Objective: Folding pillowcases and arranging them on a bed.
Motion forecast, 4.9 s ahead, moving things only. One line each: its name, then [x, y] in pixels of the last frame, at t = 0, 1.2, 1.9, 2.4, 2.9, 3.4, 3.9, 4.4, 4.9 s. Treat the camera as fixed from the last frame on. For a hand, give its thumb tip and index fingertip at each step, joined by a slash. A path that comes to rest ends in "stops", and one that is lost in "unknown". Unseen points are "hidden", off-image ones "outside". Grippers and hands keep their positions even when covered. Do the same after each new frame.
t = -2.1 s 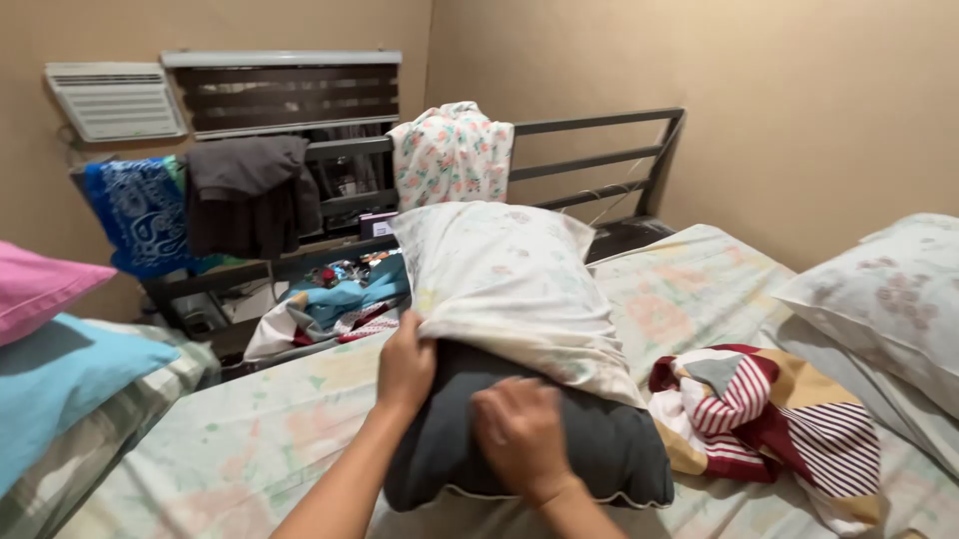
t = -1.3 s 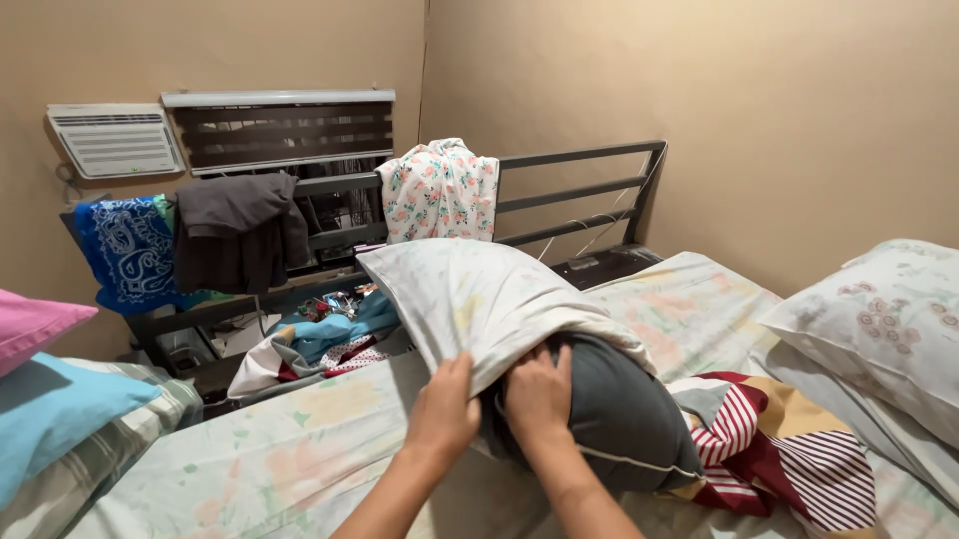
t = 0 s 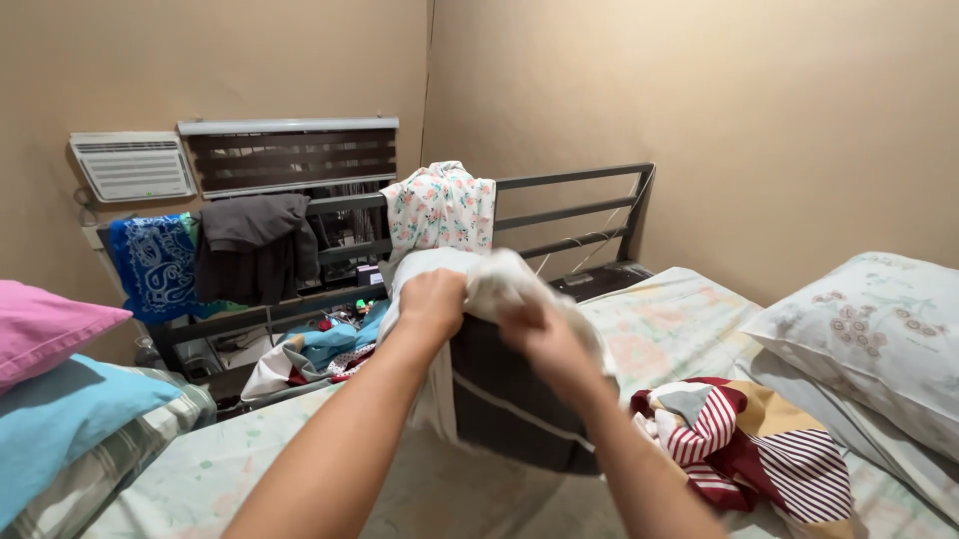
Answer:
white pale floral pillowcase: [479, 292] [421, 345] [459, 376] [490, 325] [461, 335] [453, 340] [436, 315] [419, 283] [426, 273]
dark gray pillow: [517, 397] [467, 377] hidden hidden hidden hidden hidden hidden hidden
left hand: [447, 308]/[459, 297] [447, 310]/[456, 282] [399, 387]/[371, 351] [458, 191]/[457, 198] [407, 393]/[381, 424] [338, 401]/[327, 396] [433, 333]/[437, 317] [413, 181]/[392, 158] [389, 127]/[386, 121]
right hand: [507, 332]/[501, 313] [552, 271]/[535, 296] [556, 386]/[566, 380] [614, 328]/[616, 345] [507, 411]/[512, 406] [503, 350]/[516, 362] [491, 330]/[486, 336] [561, 321]/[543, 343] [555, 259]/[557, 285]

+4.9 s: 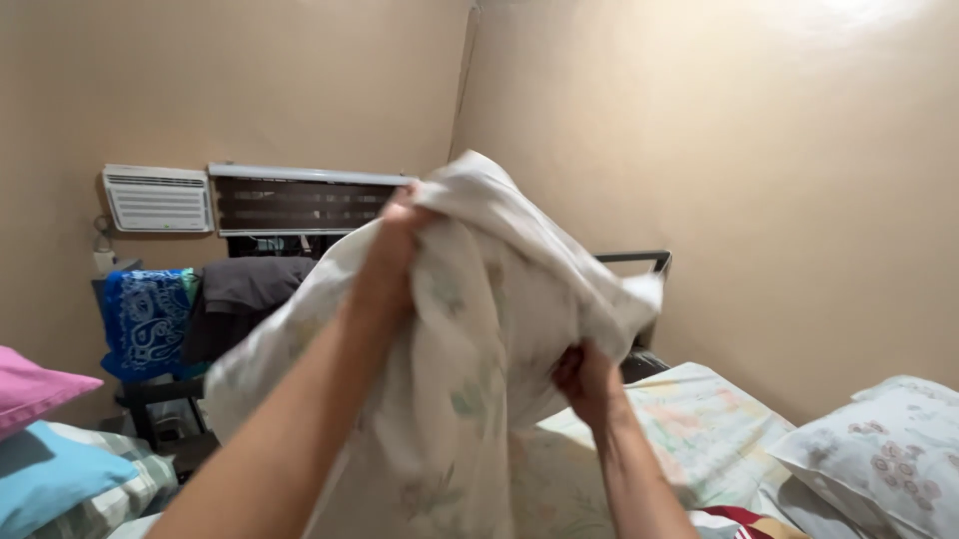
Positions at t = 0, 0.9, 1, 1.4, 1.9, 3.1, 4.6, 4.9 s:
white pale floral pillowcase: [450, 337] [490, 456] [491, 451] [503, 473] [538, 456] [521, 405] [552, 377] [601, 279]
left hand: [432, 196]/[429, 189] [296, 375]/[303, 363] [307, 374]/[306, 359] [387, 482]/[379, 488] [494, 346]/[477, 319] [541, 387]/[529, 362] [476, 331]/[463, 341] [586, 217]/[575, 216]
right hand: [581, 330]/[582, 358] [547, 497]/[573, 451] [558, 466]/[573, 451] [693, 508]/[731, 525] [665, 398]/[682, 379] [571, 396]/[584, 377] [595, 386]/[599, 365] [646, 258]/[637, 201]

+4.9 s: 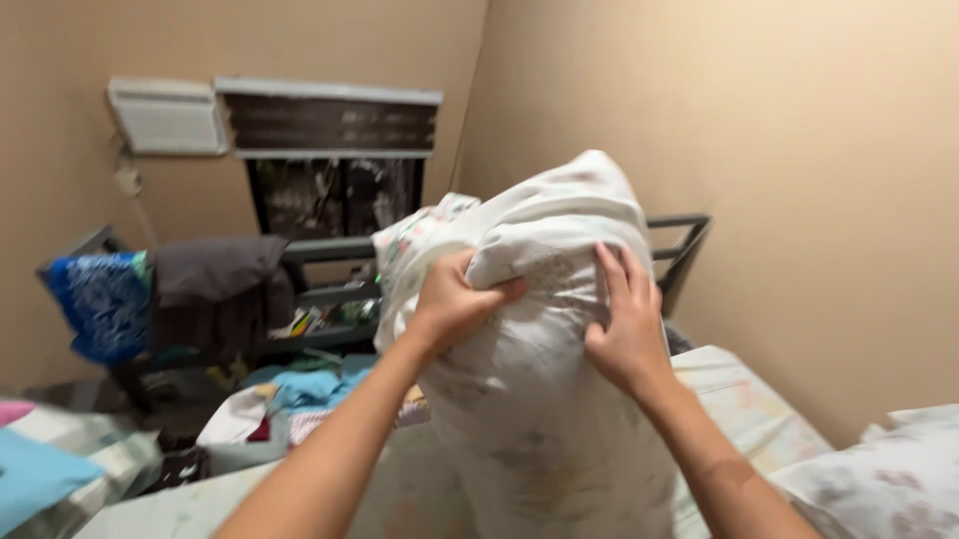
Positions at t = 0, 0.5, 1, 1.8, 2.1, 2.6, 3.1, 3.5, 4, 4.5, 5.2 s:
white pale floral pillowcase: [532, 359] [546, 399] [548, 357] [624, 397] [793, 345] outside outside outside outside outside outside
left hand: [519, 283]/[510, 271] [483, 245]/[442, 201] [450, 173]/[424, 198] [471, 236]/[429, 197] [523, 294]/[500, 260] [580, 225]/[515, 229] [838, 205]/[811, 210] outside outside outside outside/[921, 268]
right hand: [601, 324]/[600, 249] [652, 282]/[670, 255] [757, 263]/[752, 275] [595, 308]/[601, 277] [821, 195]/[802, 196] outside outside outside outside outside outside

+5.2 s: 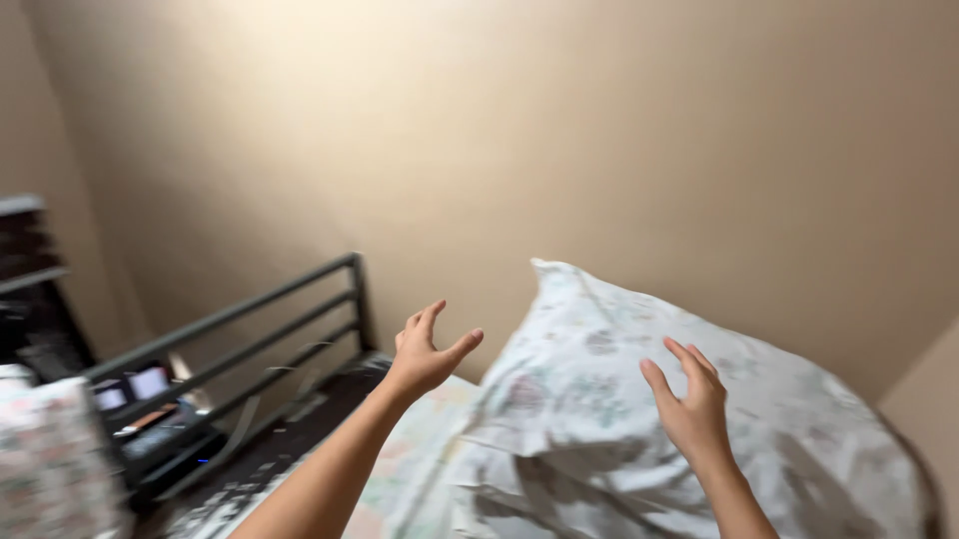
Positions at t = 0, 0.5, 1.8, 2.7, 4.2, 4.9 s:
left hand: [477, 339]/[440, 304] [0, 429]/outside unknown
right hand: [645, 366]/[664, 343] [261, 350]/[310, 295] unknown

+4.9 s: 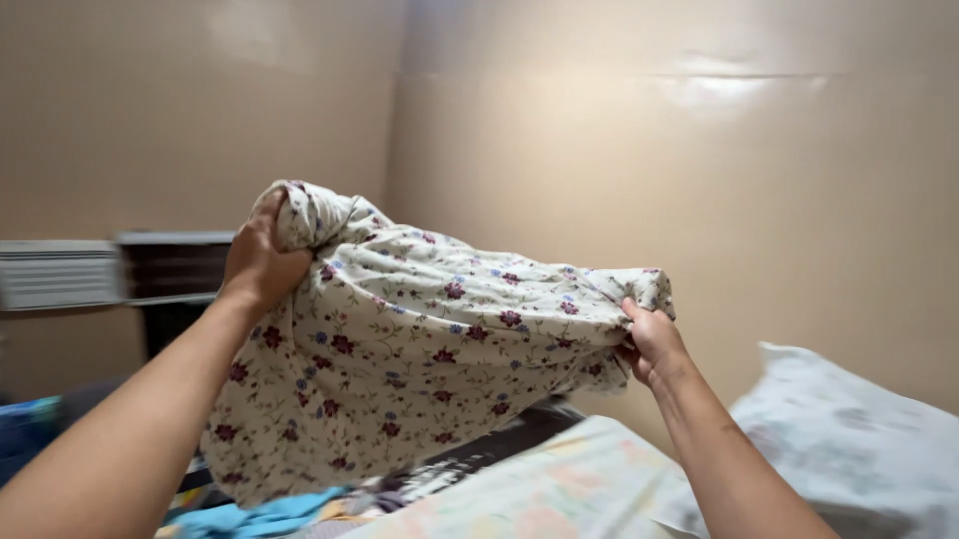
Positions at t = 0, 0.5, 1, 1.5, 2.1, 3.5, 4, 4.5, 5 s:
cream pillow with purple flowers: [427, 337] [675, 290] outside outside outside hidden hidden hidden hidden
left hand: [297, 257]/[280, 191] [588, 204]/[582, 151] [844, 308]/[823, 253] [943, 452]/[881, 381] [883, 432]/[842, 375] [260, 292]/[210, 288] outside unknown
right hand: [628, 297]/[617, 301] [916, 296]/[905, 296] outside outside outside [425, 271]/[452, 269] outside/[51, 331] outside outside

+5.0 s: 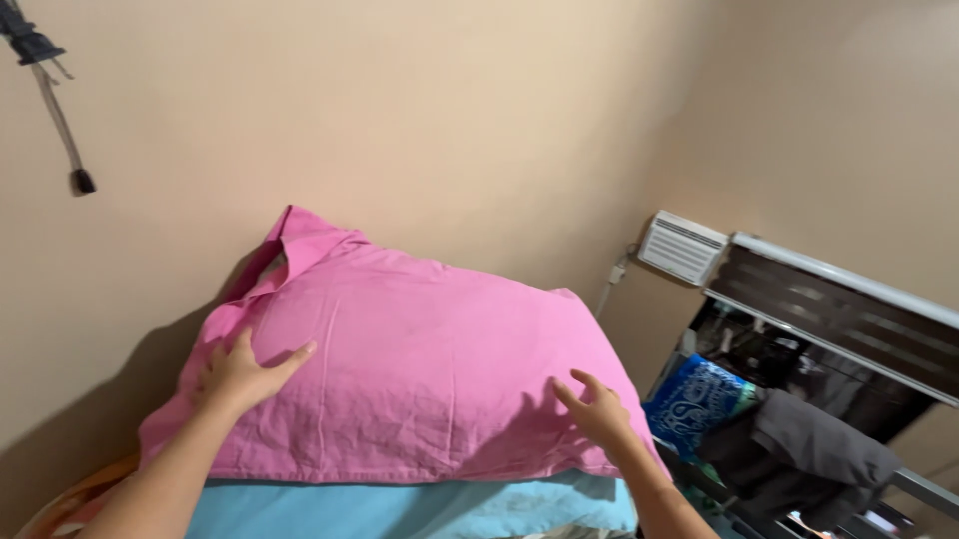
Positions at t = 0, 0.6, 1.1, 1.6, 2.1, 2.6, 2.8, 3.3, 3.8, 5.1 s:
pink pillow: [405, 367] [415, 361] [425, 346] [423, 338] [472, 327] [847, 408] outside outside outside outside
left hand: [312, 352]/[242, 327] [302, 365]/[203, 350] [386, 361]/[264, 360] [401, 341]/[395, 380] [479, 318]/[466, 314] [755, 354]/[739, 344] outside outside outside outside
right hand: [554, 385]/[574, 373] [605, 399]/[630, 427] [563, 361]/[551, 384] [512, 372]/[511, 384] [585, 350]/[580, 347] [933, 444]/[917, 425] outside outside unknown

